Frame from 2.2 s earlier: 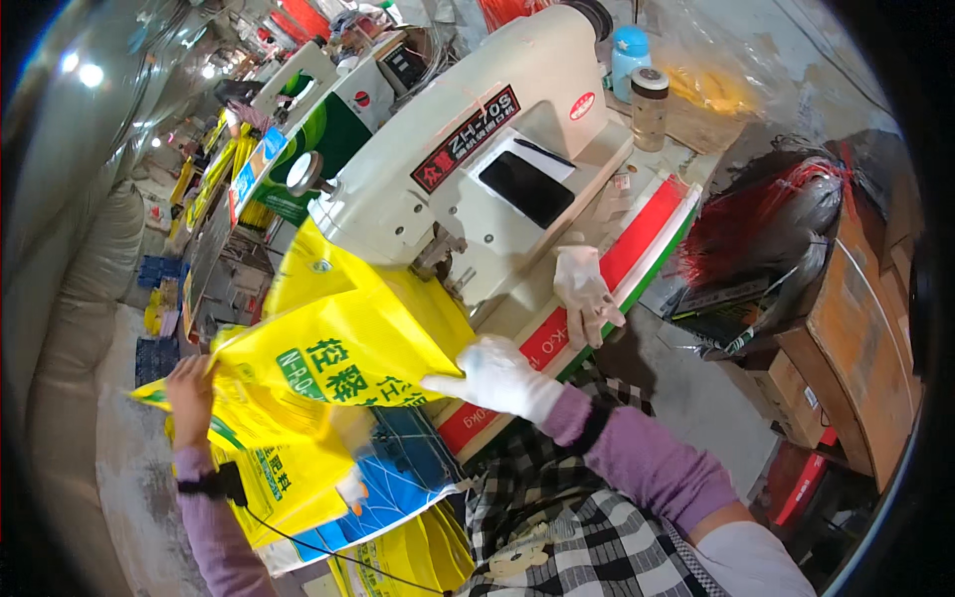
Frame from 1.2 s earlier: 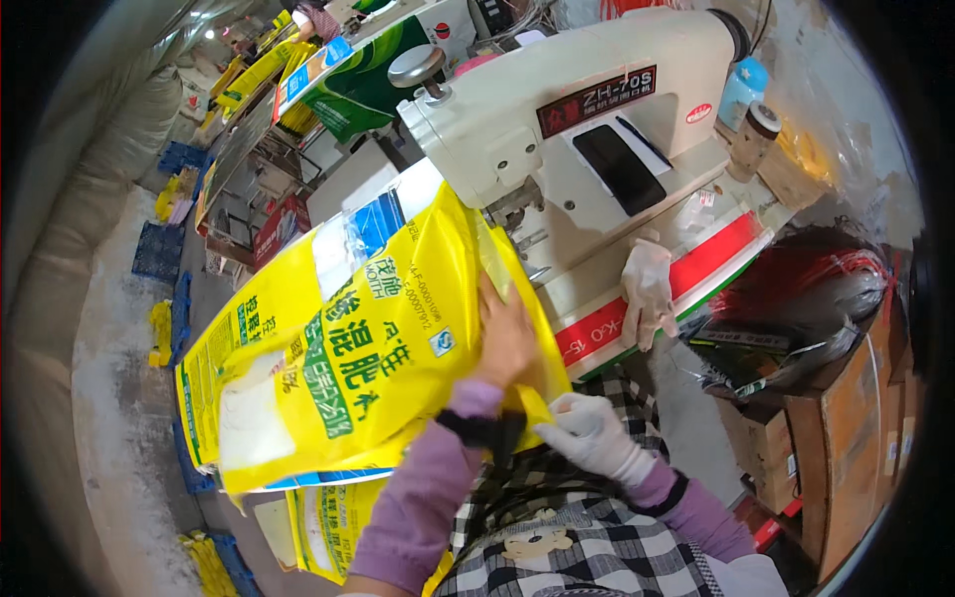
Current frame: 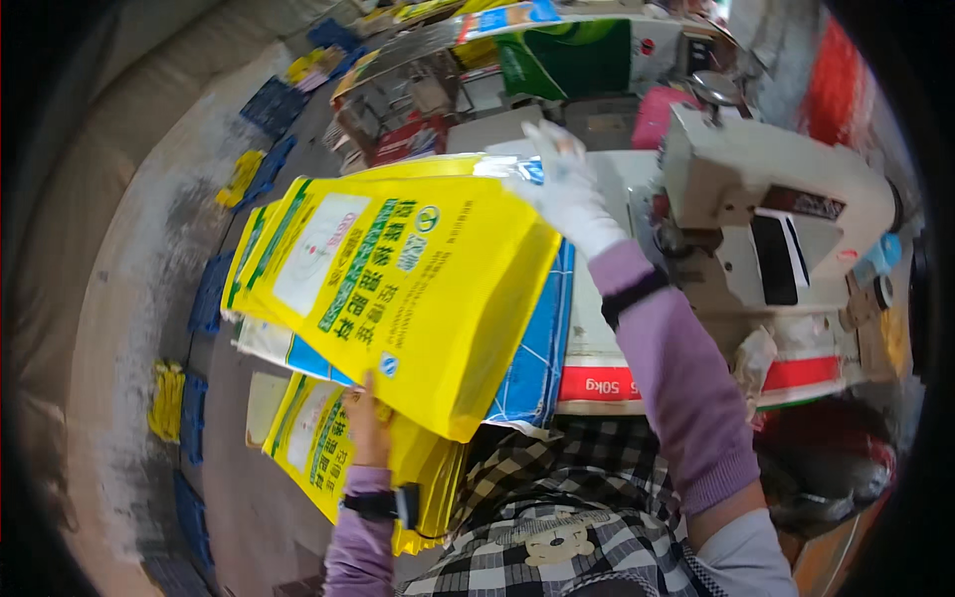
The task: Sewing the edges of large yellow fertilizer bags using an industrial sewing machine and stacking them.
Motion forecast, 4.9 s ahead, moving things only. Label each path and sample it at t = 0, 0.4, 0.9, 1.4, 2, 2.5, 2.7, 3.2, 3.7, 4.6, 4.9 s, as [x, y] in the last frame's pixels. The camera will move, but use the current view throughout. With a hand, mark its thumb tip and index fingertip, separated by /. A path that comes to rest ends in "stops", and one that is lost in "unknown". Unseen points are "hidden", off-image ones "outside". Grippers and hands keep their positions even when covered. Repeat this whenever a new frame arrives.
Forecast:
yellow fertilizer bag: [391, 284] [367, 308] [362, 459] [365, 448] [338, 446] stops
yellow fertilizer bag: [257, 254] [257, 254] [257, 254] [329, 259] [323, 255] [413, 269] [435, 267] [448, 274] [442, 277] [435, 281] [448, 278]
left hand: [366, 381]/[368, 374] [343, 442]/[358, 441] [394, 545]/[388, 533] [348, 519]/[321, 502] [363, 281]/[367, 286] [435, 381]/[429, 386] [568, 362]/[549, 362] [567, 375]/[579, 369] [577, 383]/[577, 380] [534, 360]/[526, 382] [548, 381]/[549, 389]
right hand: [517, 175]/[532, 135] [519, 272]/[503, 268] [455, 409]/[456, 394] [432, 319]/[413, 295] [444, 288]/[453, 277] [547, 402]/[536, 377] [526, 464]/[510, 446] [626, 356]/[610, 362] [575, 358]/[568, 370] [540, 408]/[531, 396] [549, 417]/[539, 404]

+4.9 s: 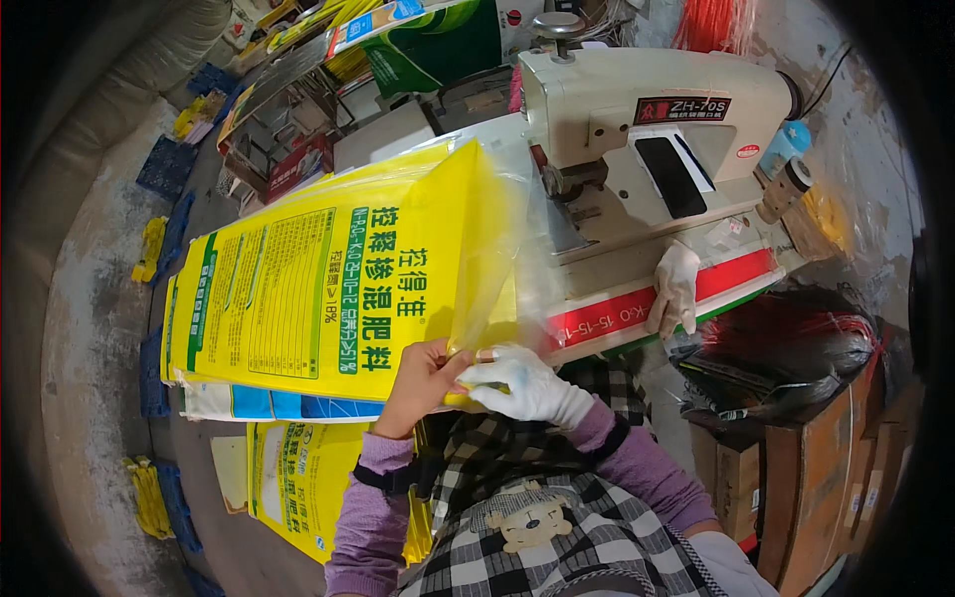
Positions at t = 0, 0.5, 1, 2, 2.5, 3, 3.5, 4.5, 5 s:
yellow fertilizer bag: [343, 284] [340, 328] [342, 326] [426, 289] [455, 290] [449, 281] [440, 248] [419, 250] [422, 270]
left hand: [469, 354]/[475, 363] [387, 474]/[376, 480] [378, 479]/[375, 473] [473, 193]/[493, 187] [508, 209]/[530, 213] [501, 204]/[517, 199] [569, 286]/[593, 269] [548, 369]/[522, 373] [536, 411]/[537, 401]
right hand: [484, 389]/[470, 380] [456, 354]/[456, 347] [524, 285]/[549, 242] [590, 339]/[577, 331] [598, 364]/[602, 347] [600, 360]/[595, 343] [586, 328]/[587, 310] [533, 316]/[511, 303] [564, 394]/[563, 363]

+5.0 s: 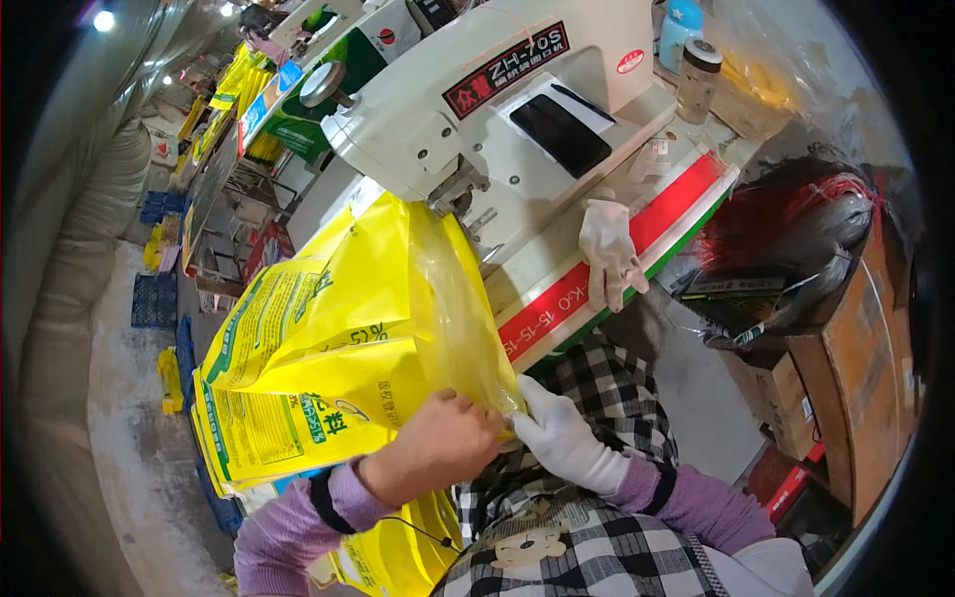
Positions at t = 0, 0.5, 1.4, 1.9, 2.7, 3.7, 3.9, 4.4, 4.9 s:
yellow fertilizer bag: [366, 336] [383, 320] [348, 331] [375, 261] [317, 292] [289, 330] [265, 414] [259, 545] [338, 547]
left hand: [489, 441]/[484, 432] [401, 296]/[395, 295] [528, 435]/[516, 434] [412, 358]/[421, 351] [145, 439]/[136, 415] [252, 441]/[245, 425] [296, 502]/[302, 493] outside [458, 582]/[453, 577]
right hand: [515, 413]/[508, 382] [501, 394]/[503, 352] [487, 291]/[494, 259] [474, 293]/[477, 272] [455, 361]/[452, 338] [357, 413]/[371, 414] [328, 329]/[327, 294] [335, 449]/[321, 457] [420, 452]/[405, 451]

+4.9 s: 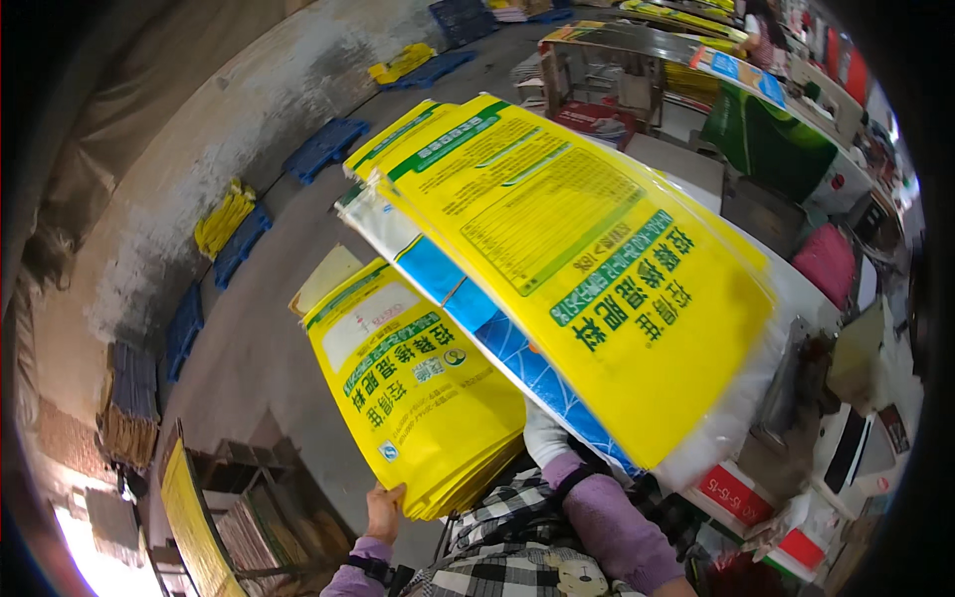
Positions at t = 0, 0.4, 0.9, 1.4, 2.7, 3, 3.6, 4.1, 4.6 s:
yellow fertilizer bag: [418, 381] [532, 456] stops
yellow fertilizer bag: [582, 254] [623, 270] [607, 262] [607, 256] [605, 256] [577, 290] [578, 295] [531, 297] [661, 362]
left hand: [401, 490]/[400, 478] [650, 469]/[655, 444] [696, 424]/[691, 417] [688, 415]/[692, 414] [667, 406]/[656, 413] [562, 449]/[541, 449] [503, 446]/[501, 442] [398, 363]/[409, 352] [781, 343]/[791, 355]
right hand: [537, 400]/[533, 384] [527, 481]/[524, 465] [750, 449]/[747, 446] [691, 424]/[693, 407] [642, 449]/[642, 429] [601, 425]/[606, 404] [729, 395]/[739, 389] [628, 443]/[623, 413] [704, 516]/[706, 502]

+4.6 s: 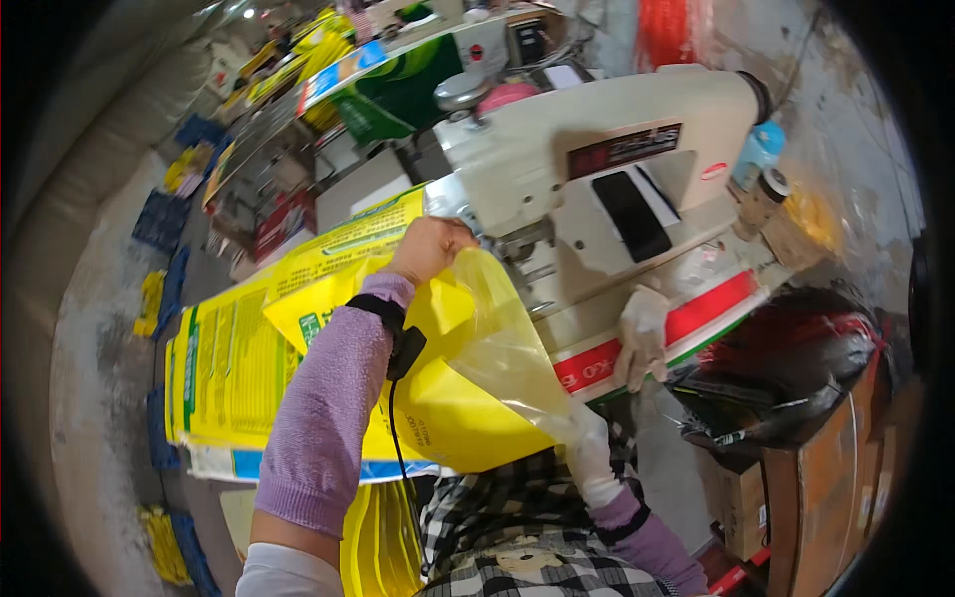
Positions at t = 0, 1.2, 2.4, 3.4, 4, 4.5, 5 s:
yellow fertilizer bag: [410, 366] [402, 319] [411, 298] [427, 314] [385, 338] [370, 355] [399, 334]
left hand: [455, 254]/[473, 248] [459, 409]/[463, 421] [521, 435]/[519, 417] [311, 242]/[303, 228] [289, 340]/[285, 337] [489, 308]/[491, 284] [321, 368]/[308, 338]
right hand: [556, 418]/[550, 405] [479, 375]/[460, 356] [517, 326]/[520, 313] [509, 358]/[521, 360] [490, 443]/[506, 455] [509, 450]/[534, 464] [526, 403]/[540, 401]

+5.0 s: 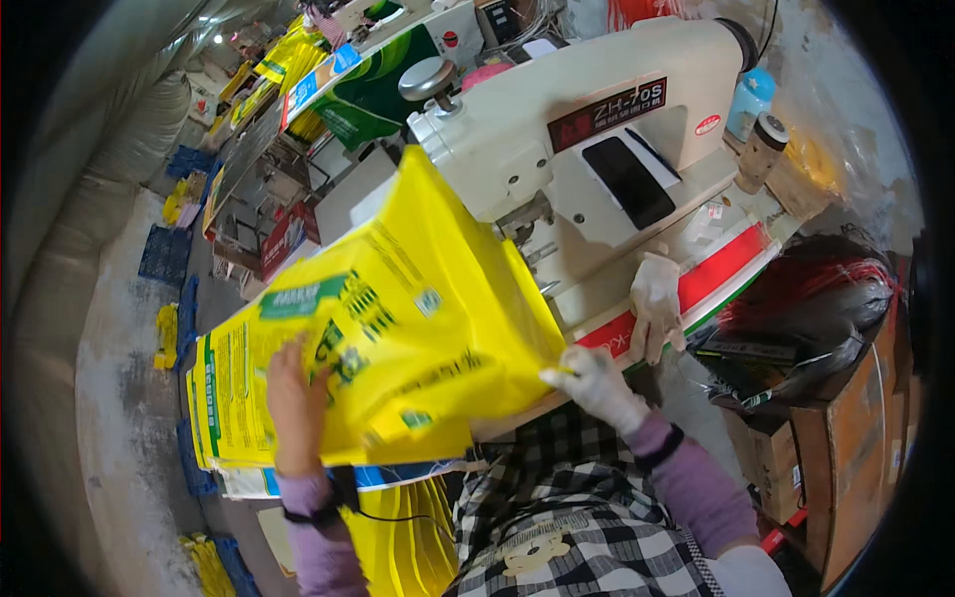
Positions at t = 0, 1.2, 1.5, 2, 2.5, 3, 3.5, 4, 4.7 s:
yellow fertilizer bag: [403, 336] [272, 444] [255, 523] [335, 548] [329, 553] stops
yellow fertilizer bag: [239, 396] [239, 396] [239, 396] [239, 396] [274, 413] [281, 399] [270, 420] [279, 410] [264, 423]
left hand: [334, 378]/[317, 351] [392, 529]/[406, 526] outside outside/[431, 596] [472, 431]/[445, 409] [457, 397]/[453, 394] [493, 462]/[488, 455] [410, 387]/[415, 385] [431, 412]/[439, 426]
right hand: [545, 388]/[559, 384] [395, 364]/[381, 337] [350, 440]/[339, 445] [426, 466]/[402, 457] [474, 519]/[474, 516] [499, 345]/[499, 345] [482, 400]/[486, 401] [510, 358]/[515, 353] [453, 445]/[445, 431]

